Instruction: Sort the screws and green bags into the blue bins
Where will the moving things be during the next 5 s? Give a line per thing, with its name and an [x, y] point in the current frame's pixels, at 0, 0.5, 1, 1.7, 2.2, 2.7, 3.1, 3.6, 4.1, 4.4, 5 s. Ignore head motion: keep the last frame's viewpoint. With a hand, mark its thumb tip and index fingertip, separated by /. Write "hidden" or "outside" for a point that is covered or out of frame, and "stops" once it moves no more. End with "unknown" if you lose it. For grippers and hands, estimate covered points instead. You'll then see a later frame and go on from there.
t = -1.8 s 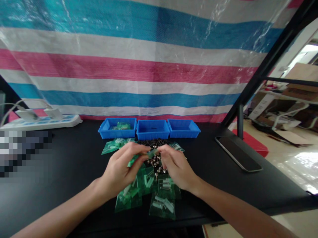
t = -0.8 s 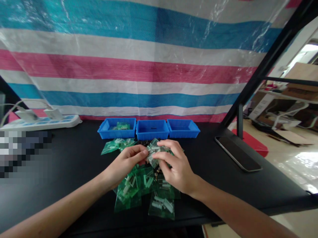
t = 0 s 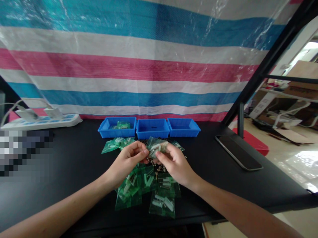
small green plastic bag of white parts: [156, 147] [145, 160] [135, 183] [140, 173] [139, 174] [147, 162] [147, 163] [135, 185] [140, 175] [146, 159] [134, 130]
left hand: [151, 149]/[147, 153] [142, 157]/[147, 154] [142, 159]/[148, 159] [142, 164]/[149, 158] [141, 167]/[148, 160] [141, 161]/[147, 160] [142, 163]/[147, 162] [141, 160]/[148, 162] [141, 167]/[147, 163] [146, 158]/[148, 158] [139, 137]/[139, 141]
right hand: [156, 152]/[154, 152] [153, 166]/[147, 160] [148, 180]/[134, 177] [151, 168]/[141, 168] [150, 170]/[140, 171] [155, 157]/[146, 158] [155, 160]/[148, 162] [146, 179]/[136, 182] [149, 170]/[138, 172] [154, 155]/[145, 155] [160, 151]/[156, 144]

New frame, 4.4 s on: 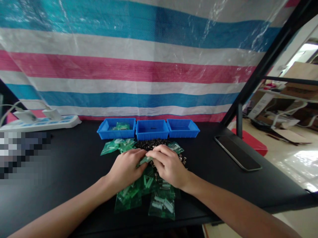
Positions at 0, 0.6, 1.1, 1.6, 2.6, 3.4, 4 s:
small green plastic bag of white parts: [145, 161] [134, 131] [124, 127] stops
small green plastic bag of white parts: [162, 206] [162, 206] [162, 206] [162, 206] [162, 206] [162, 202] [155, 190]
left hand: [146, 159]/[147, 159] [138, 139]/[138, 142] [122, 125]/[122, 130] [136, 157]/[130, 166] [141, 160]/[139, 170] [142, 162]/[148, 164] [131, 141]/[134, 141]
right hand: [153, 157]/[145, 156] [159, 152]/[155, 145] [155, 158]/[151, 152] [154, 157]/[151, 153] [174, 139]/[176, 138] [164, 202]/[160, 182] [160, 194]/[159, 192]

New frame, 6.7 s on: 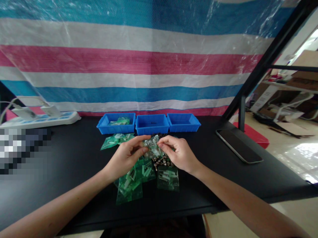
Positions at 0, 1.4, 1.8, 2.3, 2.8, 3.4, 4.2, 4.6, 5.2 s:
small green plastic bag of white parts: [153, 147] [154, 147] [154, 148] [154, 151] [155, 151] [150, 152] stops
left hand: [148, 148]/[151, 138] [152, 154]/[152, 140] [148, 150]/[150, 151] [148, 149]/[150, 151] [148, 152]/[151, 152] [153, 155]/[154, 153] [150, 154]/[152, 155] stops
right hand: [159, 145]/[157, 146] [161, 144]/[162, 149] [159, 147]/[160, 151] [160, 148]/[160, 152] [156, 148]/[167, 151] [154, 155]/[164, 156] [155, 159]/[159, 160] stops

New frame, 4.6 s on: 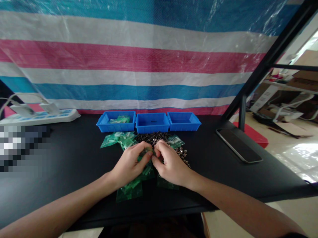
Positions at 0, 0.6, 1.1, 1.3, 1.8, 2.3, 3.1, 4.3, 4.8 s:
small green plastic bag of white parts: [152, 152] [152, 151] [148, 143] [150, 144] [157, 141] [144, 167] [146, 163] [143, 169] [143, 168]
left hand: [150, 152]/[152, 152] [150, 151]/[151, 152] [143, 141]/[142, 143] [146, 143]/[145, 145] [151, 145]/[150, 150] [146, 160]/[153, 158] [144, 156]/[151, 153] [148, 157]/[152, 156] [146, 144]/[148, 148]
right hand: [155, 156]/[159, 158] [155, 157]/[158, 158] [149, 156]/[153, 150] [152, 151]/[157, 143] [156, 145]/[157, 137] [148, 175]/[146, 172] [150, 170]/[144, 167] [146, 174]/[140, 172] [147, 172]/[140, 169]

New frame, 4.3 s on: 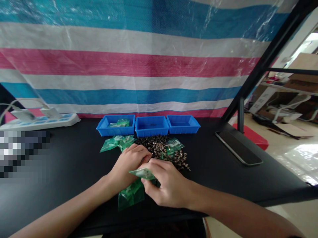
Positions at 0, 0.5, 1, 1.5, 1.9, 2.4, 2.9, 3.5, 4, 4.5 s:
small green plastic bag of white parts: [143, 174] [143, 172] [143, 171] [144, 172] [155, 166] [152, 150] [155, 148] [156, 148] [152, 152] [151, 154]
left hand: [148, 161]/[152, 160] [145, 148]/[148, 151] [145, 161]/[151, 161] [146, 148]/[150, 150] [150, 155]/[154, 155] [147, 143]/[146, 146] [150, 149]/[149, 151] [150, 153]/[152, 155] [146, 157]/[147, 161] [143, 153]/[149, 153]
right hand: [146, 179]/[140, 176] [147, 177]/[140, 173] [147, 176]/[139, 171] [152, 170]/[142, 169] [162, 164]/[145, 161] [159, 146]/[157, 137] [155, 152]/[155, 143] [155, 151]/[155, 145] [153, 156]/[153, 150] [153, 160]/[152, 156]

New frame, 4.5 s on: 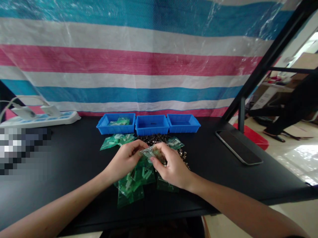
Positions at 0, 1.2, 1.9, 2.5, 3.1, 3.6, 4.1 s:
small green plastic bag of white parts: [151, 153] [148, 165] [150, 166] [149, 167] [152, 167] [154, 165] [154, 166]
left hand: [143, 152]/[149, 151] [141, 163]/[153, 158] [140, 159]/[152, 152] [141, 155]/[151, 148] [143, 159]/[153, 154] [144, 154]/[151, 151] [141, 165]/[153, 160]
right hand: [153, 159]/[152, 154] [149, 167]/[139, 165] [150, 167]/[142, 164] [149, 168]/[142, 166] [148, 168]/[146, 169] stops

